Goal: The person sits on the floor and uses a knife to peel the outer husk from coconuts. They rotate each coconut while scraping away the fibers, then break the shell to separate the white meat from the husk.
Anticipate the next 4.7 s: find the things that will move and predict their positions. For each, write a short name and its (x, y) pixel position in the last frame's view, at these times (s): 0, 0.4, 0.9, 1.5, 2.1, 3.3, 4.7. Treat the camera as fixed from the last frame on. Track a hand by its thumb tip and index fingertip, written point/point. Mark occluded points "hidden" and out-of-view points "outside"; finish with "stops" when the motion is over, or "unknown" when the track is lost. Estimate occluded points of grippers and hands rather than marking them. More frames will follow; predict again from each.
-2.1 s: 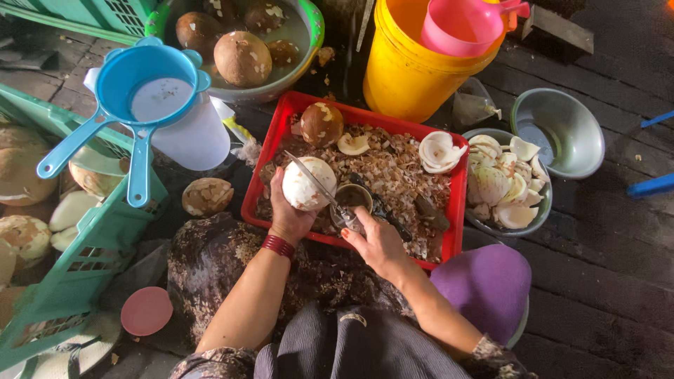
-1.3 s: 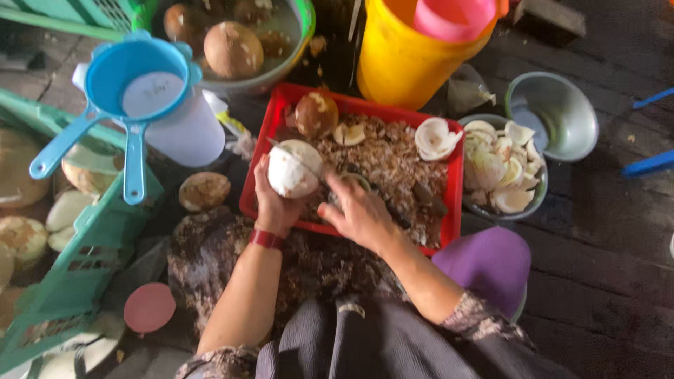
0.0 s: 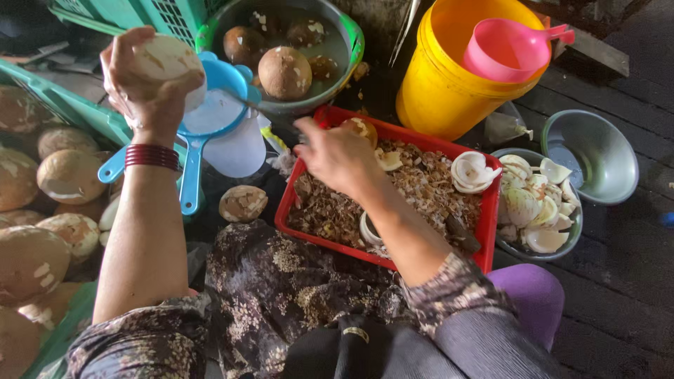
peeled white coconut: (166, 72) (177, 48) (195, 88) (349, 181) (361, 192) (379, 207) hidden
dark-handled knife: (272, 118) (335, 164) (330, 178) (380, 177) (394, 218) hidden hidden
left hand: (194, 83)/(151, 40) (200, 69)/(163, 11) (202, 72)/(136, 42) (318, 167)/(345, 156) (341, 179)/(355, 171) (399, 224)/(371, 182) (326, 231)/(388, 221)
right hand: (303, 151)/(305, 127) (345, 199)/(344, 183) (339, 217)/(337, 208) (399, 238)/(395, 228) (384, 234)/(393, 223) (388, 235)/(387, 189) (433, 222)/(419, 205)

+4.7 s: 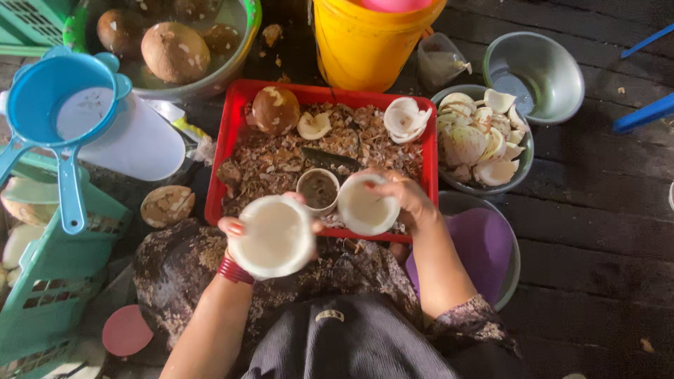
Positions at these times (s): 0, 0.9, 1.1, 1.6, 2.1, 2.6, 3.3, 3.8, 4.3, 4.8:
white coconut meat half: (273, 236) (330, 192) (324, 188) (331, 194) (301, 231) (350, 139) (366, 119) stops
white coconut meat half: (368, 203) (332, 176) (324, 172) (329, 178) (368, 214) (404, 125) (410, 107) (406, 128) stops
dark-handled knife: hidden hidden hidden hidden hidden (364, 201) (364, 201) (345, 179) (335, 168) (337, 175)
left hand: (231, 226)/(303, 200) (316, 194)/(321, 167) (318, 199)/(306, 158) (336, 205)/(310, 168) (305, 239)/(316, 209) (356, 144)/(353, 138) (336, 126)/(327, 101) (273, 186)/(265, 172) (289, 191)/(281, 175) (220, 221)/(221, 206)
right hand: (369, 188)/(355, 173) (353, 187)/(340, 161) (342, 177)/(338, 163) (344, 176)/(344, 157) (375, 221)/(345, 197) (408, 131)/(430, 105) (395, 129)/(393, 128) (358, 190)/(347, 173) (340, 178)/(342, 177) (340, 192)/(342, 175)

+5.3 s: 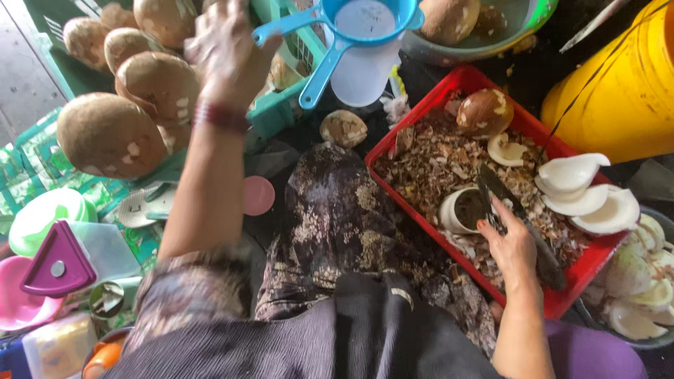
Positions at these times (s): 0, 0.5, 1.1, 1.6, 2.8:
large brown coconut: (108, 136) (220, 132) (505, 21) outside outside
brown coconut: (158, 87) (158, 87) (158, 87) (158, 87) (539, 16)
left hand: (280, 24)/outside (293, 195)/(263, 122) (488, 7)/(505, 18) (294, 27)/outside (530, 46)/outside
right hand: (479, 222)/(494, 197) (471, 227)/(491, 198) (476, 226)/(496, 194) (480, 231)/(499, 199) (484, 239)/(499, 210)

